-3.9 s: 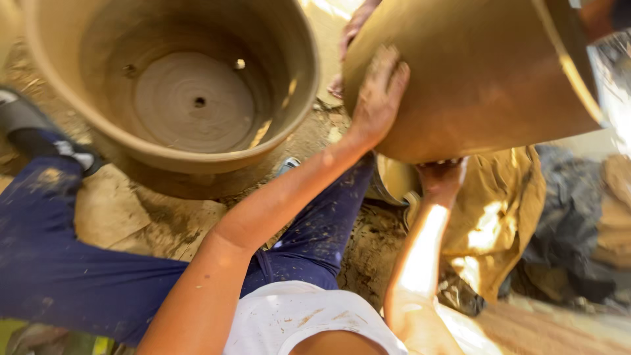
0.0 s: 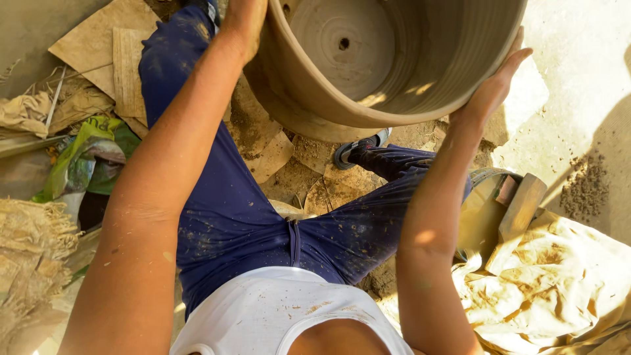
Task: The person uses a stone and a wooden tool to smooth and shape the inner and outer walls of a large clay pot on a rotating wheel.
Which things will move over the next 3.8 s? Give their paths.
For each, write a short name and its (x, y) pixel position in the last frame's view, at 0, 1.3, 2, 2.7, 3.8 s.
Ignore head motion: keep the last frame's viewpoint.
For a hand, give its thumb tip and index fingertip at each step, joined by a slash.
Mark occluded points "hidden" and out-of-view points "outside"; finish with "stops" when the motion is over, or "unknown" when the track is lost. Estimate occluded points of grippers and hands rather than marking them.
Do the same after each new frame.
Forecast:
large clay pot with drainage holes: (380, 44) outside outside (331, 72) (342, 88)
round pottery wheel: (320, 108) (274, 73) stops
yellow snack in clear plastic: hidden outside (217, 229) outside hidden
left hand: outside outside (210, 249)/(183, 222) outside outside
right hand: (527, 56)/(520, 30) (469, 44)/(463, 23) (465, 51)/(474, 40) (475, 103)/(461, 86) (482, 107)/(451, 89)

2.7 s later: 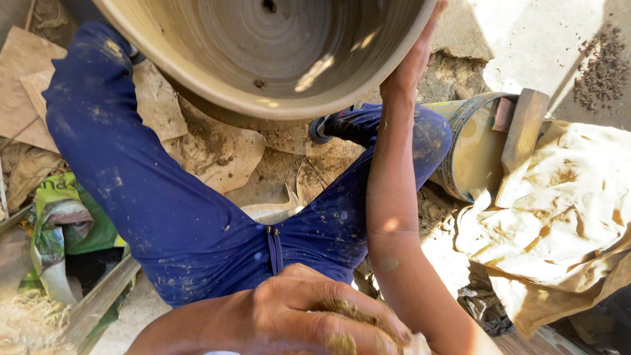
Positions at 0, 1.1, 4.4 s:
large clay pot with drainage holes: (268, 35) (283, 49) outside
round pottery wheel: (246, 113) (246, 113) (163, 98)
left hand: outside/(377, 345) (316, 354)/(347, 340) unknown
right hand: (431, 20)/(415, 4) (436, 22)/(402, 12) outside

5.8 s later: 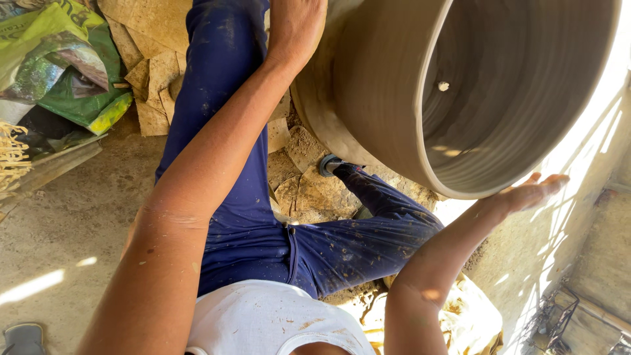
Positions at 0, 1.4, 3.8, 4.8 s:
large clay pot with drainage holes: (478, 84) (407, 115) (396, 71) (435, 118)
round pottery wheel: (335, 104) (294, 123) (253, 77) (253, 77)
flat wooden paddle: hidden (439, 276) (439, 276) (388, 285)
left hand: outside/(311, 11) (353, 14)/(344, 5) outside outside
right hand: (567, 180)/(573, 175) (431, 164)/(424, 147) (375, 289)/(397, 288) (369, 289)/(365, 277)

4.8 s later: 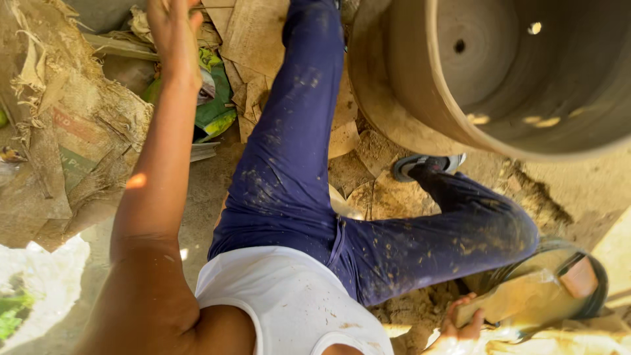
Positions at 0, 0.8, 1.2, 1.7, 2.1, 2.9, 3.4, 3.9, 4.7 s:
large clay pot with drainage holes: (523, 64) (523, 64) (523, 64) (523, 64) (523, 64) (523, 64) (523, 64) (453, 85) (437, 86)
round smooth stone: hidden hidden hidden (235, 78) outside (434, 62) (470, 98) (483, 127) (478, 118)
flat wooden paddle: (513, 299) hidden hidden (470, 302) outside (524, 123) (470, 227) (428, 171) (416, 152)
left hand: outside (285, 112)/(282, 92) (277, 129)/(266, 110) (211, 65)/(221, 62) outside (621, 101)/(617, 131) (458, 22)/(446, 39) (467, 60)/(453, 74) (467, 57)/(450, 69)
right hand: (488, 305)/(481, 290) (410, 277)/(409, 277) (433, 290)/(437, 285) (430, 286)/(445, 288) (503, 307)/(513, 305) (454, 200)/(524, 185) (428, 190)/(436, 189) (378, 153)/(389, 154) (364, 147)/(398, 144)

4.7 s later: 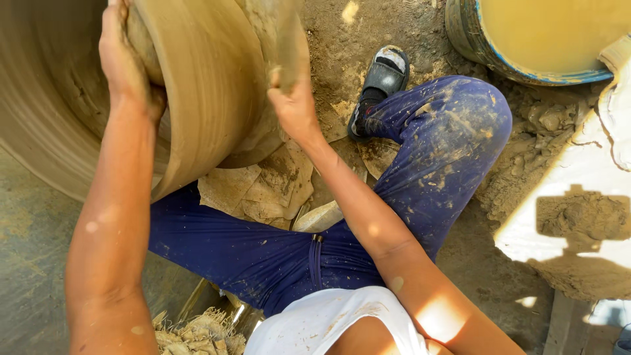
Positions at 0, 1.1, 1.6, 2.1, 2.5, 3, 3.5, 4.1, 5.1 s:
large clay pot with drainage holes: (118, 89) (133, 90) (139, 99) (131, 98) (138, 101) (134, 82) (131, 97) (130, 95) (135, 95)
round smooth stone: (144, 47) (175, 90) (163, 67) (177, 85) (178, 85) (166, 74) (173, 90) hidden hidden
flat wooden paddle: (287, 39) (236, 48) (316, 55) (231, 54) (247, 56) (313, 47) (240, 54) (226, 48) (234, 52)
left hand: (115, 0)/outside (155, 32)/(178, 13) (132, 27)/(172, 21) (156, 38)/(183, 29) (160, 34)/(190, 35) (136, 31)/(169, 34) (153, 38)/(179, 34) (162, 27)/(185, 17) (157, 35)/(172, 20)
right hand: (273, 99)/(282, 53) (272, 114)/(268, 55) (282, 103)/(292, 81) (273, 120)/(265, 63) (275, 115)/(269, 52) (282, 93)/(307, 41) (272, 116)/(264, 53) (276, 123)/(264, 67) (271, 117)/(267, 54)

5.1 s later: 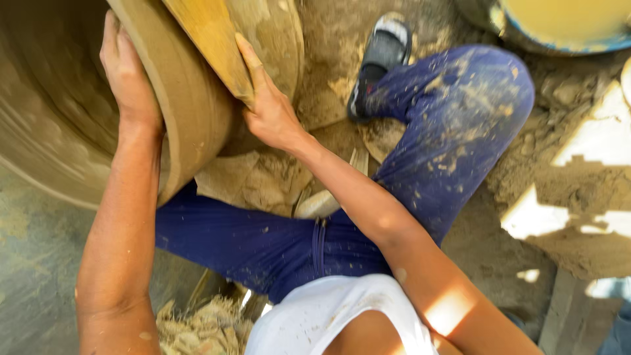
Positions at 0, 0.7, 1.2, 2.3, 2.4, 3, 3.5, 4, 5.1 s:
large clay pot with drainage holes: (108, 94) (125, 100) (122, 92) (125, 98) (133, 103) (143, 98) (146, 103) (152, 101) (135, 90)
round smooth stone: hidden (168, 75) (158, 87) hidden hidden hidden hidden hidden hidden
flat wooden paddle: (210, 41) (240, 51) (308, 42) (226, 48) (256, 54) (250, 53) (260, 54) (319, 59) (247, 42)
left hand: (125, 28)/(141, 10) (137, 29)/(162, 31) (120, 33)/(147, 42) (142, 39)/(154, 11) (155, 43)/(176, 40) (164, 29)/(186, 20) (199, 51)/(221, 53) (193, 46)/(217, 48) (186, 46)/(209, 46)
right hand: (257, 108)/(246, 41) (267, 108)/(257, 42) (271, 88)/(284, 45) (268, 115)/(262, 54) (273, 110)/(270, 46) (278, 106)/(268, 33) (277, 111)/(277, 50) (296, 98)/(322, 64) (276, 113)/(273, 48)

